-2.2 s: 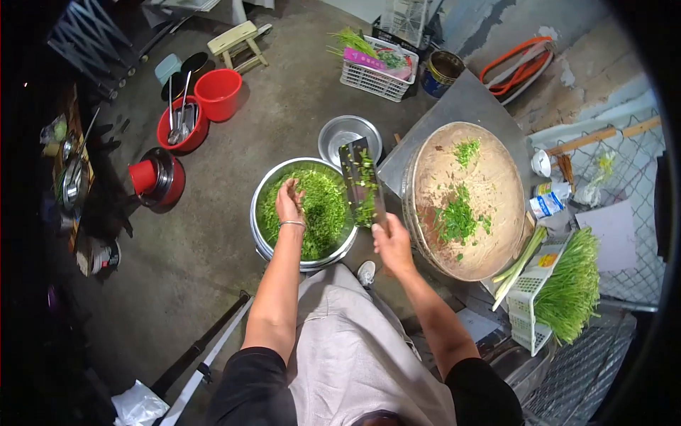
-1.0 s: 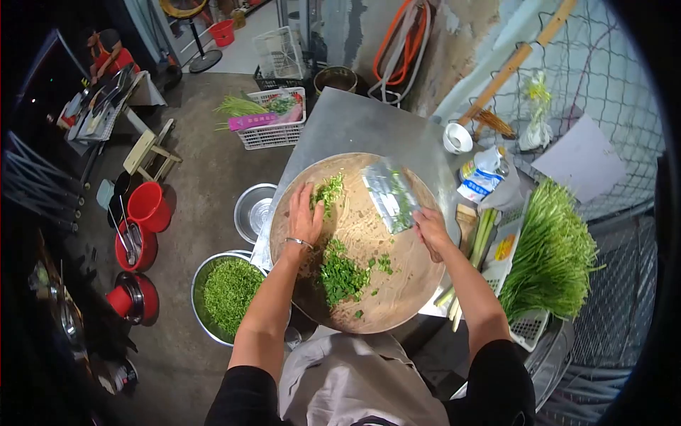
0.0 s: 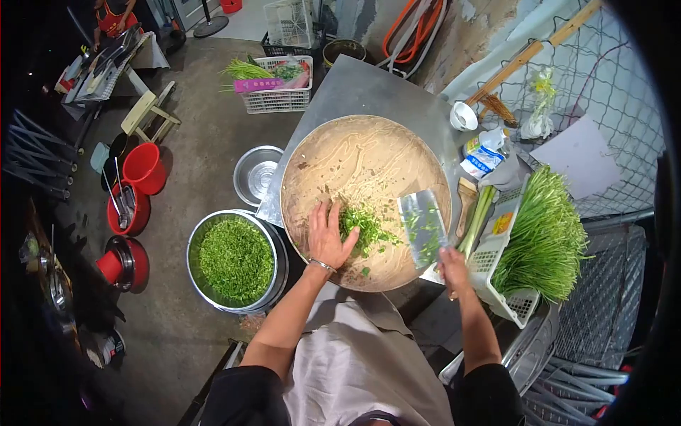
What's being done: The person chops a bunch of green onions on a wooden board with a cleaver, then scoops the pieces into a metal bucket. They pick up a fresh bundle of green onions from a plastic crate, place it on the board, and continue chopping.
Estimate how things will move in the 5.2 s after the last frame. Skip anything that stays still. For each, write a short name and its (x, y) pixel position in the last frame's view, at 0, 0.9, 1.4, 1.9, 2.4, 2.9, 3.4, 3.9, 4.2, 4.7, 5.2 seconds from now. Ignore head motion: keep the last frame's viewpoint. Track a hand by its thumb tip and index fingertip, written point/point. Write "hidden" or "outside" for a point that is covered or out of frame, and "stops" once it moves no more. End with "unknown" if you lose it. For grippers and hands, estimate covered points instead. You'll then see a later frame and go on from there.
steel cleaver with wooden handle: (427, 234) (257, 256) (246, 265) (254, 268) (262, 291) (368, 231) (406, 196) (405, 198) stops
pile of chopped green onions: (363, 228) (243, 259) hidden hidden hidden hidden hidden hidden hidden hidden hidden
left hand: (354, 229)/(336, 202) (229, 254)/(218, 243) (236, 282)/(225, 256) (237, 293)/(213, 255) (234, 282)/(223, 260) (222, 260)/(220, 253) (247, 234)/(244, 232) (246, 231)/(247, 228) (228, 269)/(223, 256) (348, 169)/(353, 149) (533, 276)/(540, 258)
right hand: (441, 248)/(438, 257) (252, 289)/(259, 284) (235, 292)/(237, 293) (248, 304)/(236, 290) (273, 332)/(264, 323) (367, 305)/(365, 293) (412, 249)/(409, 233) (427, 260)/(431, 244) (429, 276)/(434, 263) (512, 312)/(517, 309) (530, 316)/(531, 315)

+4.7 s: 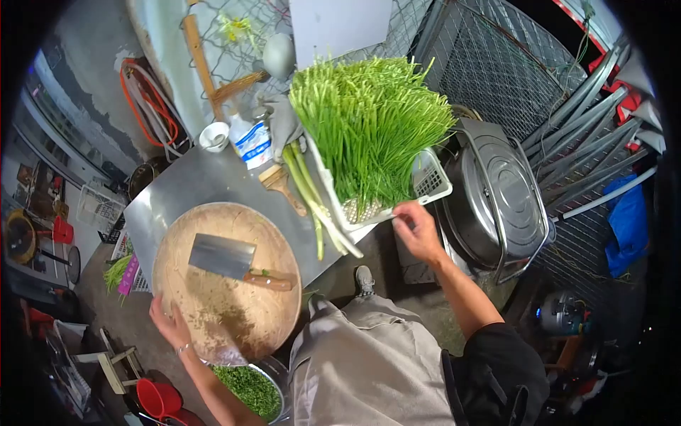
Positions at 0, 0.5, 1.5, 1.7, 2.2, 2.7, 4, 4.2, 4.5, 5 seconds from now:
bundle of long green onions: hidden hidden (412, 129) (411, 126) (389, 133) (357, 150) (335, 176) (334, 169) (335, 169) (335, 177)
left hand: (172, 305)/(158, 294) (389, 160)/(375, 140) (420, 149)/(378, 114) (422, 154)/(388, 114) (400, 161)/(385, 141) (365, 154)/(344, 152) (361, 173)/(327, 178) (359, 168)/(325, 171) (356, 171)/(323, 177) (360, 176)/(327, 185)
right hand: (398, 221)/(397, 214) (444, 174)/(448, 168) (417, 132)/(415, 117) (411, 141)/(414, 118) (410, 165)/(410, 119) (405, 140)/(404, 127) (334, 146)/(323, 165) (350, 147)/(340, 152) (385, 125)/(383, 113) (339, 149)/(334, 161)

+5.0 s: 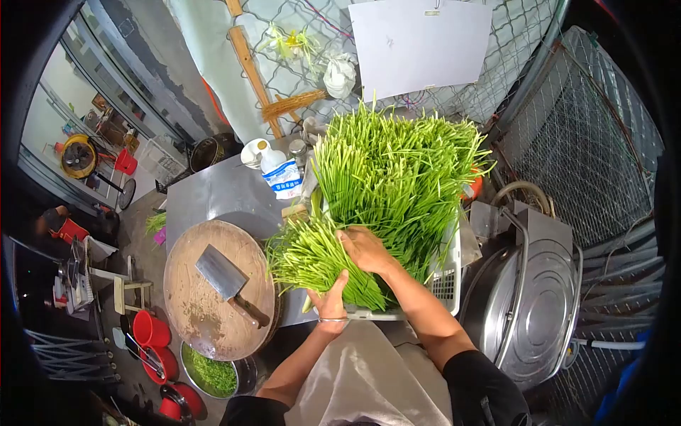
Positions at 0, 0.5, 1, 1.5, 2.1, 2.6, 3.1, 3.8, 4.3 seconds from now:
bundle of long green onions: (325, 260) (325, 258) (323, 259) (381, 244) (369, 219) (290, 217) (119, 267) (176, 300) (201, 302)
left hand: (346, 273)/(316, 264) (345, 270)/(317, 263) (347, 271)/(321, 261) (392, 268)/(368, 242) (381, 242)/(363, 211) (305, 240)/(283, 207) (134, 277)/(126, 257) (174, 288)/(167, 261) (198, 286)/(173, 261)
right hand: (340, 233)/(339, 237) (352, 218)/(357, 215) (333, 219)/(334, 232) (385, 221)/(372, 223) (398, 189)/(383, 181) (347, 185)/(326, 183) (139, 249)/(135, 243) (191, 273)/(181, 269) (265, 262)/(273, 259)

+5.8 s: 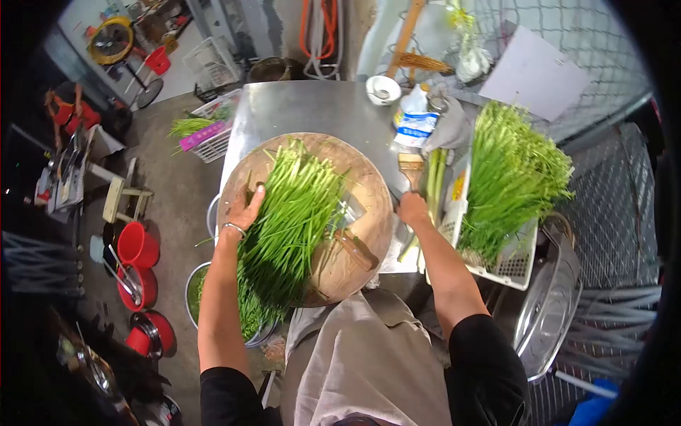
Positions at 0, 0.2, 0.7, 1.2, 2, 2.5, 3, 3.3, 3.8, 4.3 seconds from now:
steel cleaver with wooden handle: (347, 215) (347, 215) (347, 215) (347, 215) (347, 215) (347, 215) (347, 215) (345, 202) (383, 154) (442, 148)
bundle of long green onions: (287, 224) (287, 226) (290, 225) (287, 238) (285, 244) (285, 251) (293, 240) (294, 241) (296, 242) (302, 240)
left hand: (263, 188)/(246, 184) (262, 189)/(245, 186) (302, 219)/(265, 174) (310, 241)/(275, 196) (321, 250)/(293, 202) (325, 252)/(297, 207) (313, 236)/(270, 177) (308, 224)/(270, 175) (306, 210)/(267, 167) (351, 175)/(338, 162)
right hand: (399, 207)/(405, 206) (399, 201)/(404, 199) (334, 249)/(332, 243) (337, 253)/(339, 253) (354, 62)/(349, 54) (293, 194)/(282, 194) (366, 255)/(370, 245) (353, 250)/(356, 236) (427, 174)/(422, 167) (479, 187)/(476, 182)

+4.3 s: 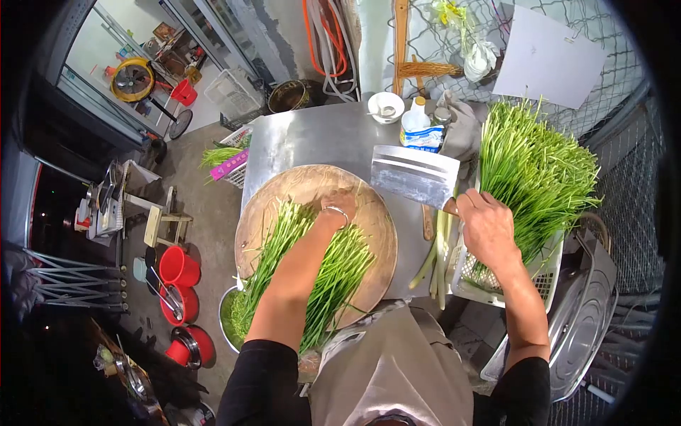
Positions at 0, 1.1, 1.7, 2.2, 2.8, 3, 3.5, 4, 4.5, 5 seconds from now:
steel cleaver with wooden handle: (421, 179) (322, 204) (369, 299) (382, 289) (342, 289) (336, 275) (335, 265) (335, 270) (352, 304) (320, 275)
bundle of long green onions: (312, 268) (308, 278) (304, 274) (303, 277) (296, 279) (296, 279) (296, 279) (296, 279) (302, 274) (298, 284)
left hand: (356, 203)/(345, 190) (296, 244)/(256, 219) (297, 240)/(267, 205) (341, 241)/(340, 240) (316, 232)/(316, 230) (315, 238)/(315, 238) (271, 299)/(271, 296) (225, 362)/(200, 350) (295, 241)/(264, 216) (318, 266)/(276, 232)
right hand: (471, 217)/(466, 212) (369, 238)/(366, 214) (444, 313)/(446, 304) (445, 314)/(450, 302) (420, 307)/(422, 292) (408, 295)/(408, 279) (400, 282)/(401, 268) (434, 284)/(432, 267) (438, 312)/(437, 297) (388, 298)/(391, 287)

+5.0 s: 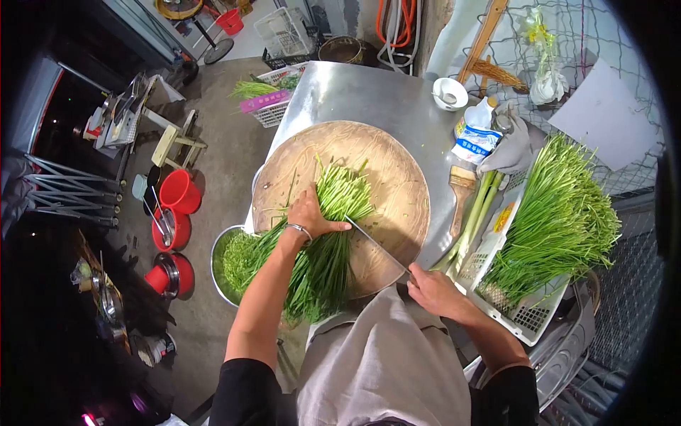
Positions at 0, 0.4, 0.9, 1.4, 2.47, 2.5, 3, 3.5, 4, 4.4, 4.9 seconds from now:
steel cleaver with wooden handle: (380, 248) (385, 242) (414, 189) (367, 156) (344, 159) (343, 159) (366, 153) (365, 179) (370, 183) (364, 172) (361, 179)
left hand: (346, 231)/(309, 182) (355, 232)/(316, 172) (352, 225)/(328, 172) (354, 221)/(334, 171) (357, 222)/(332, 175) stops
right hand: (411, 284)/(417, 274) (421, 273)/(427, 265) (442, 219)/(449, 214) (400, 179)/(400, 171) (379, 178)/(378, 169) (379, 177)/(379, 168) (400, 178)/(403, 169) (394, 207)/(397, 198) (397, 205)/(402, 194) (386, 195)/(391, 183) (386, 202)/(390, 191)

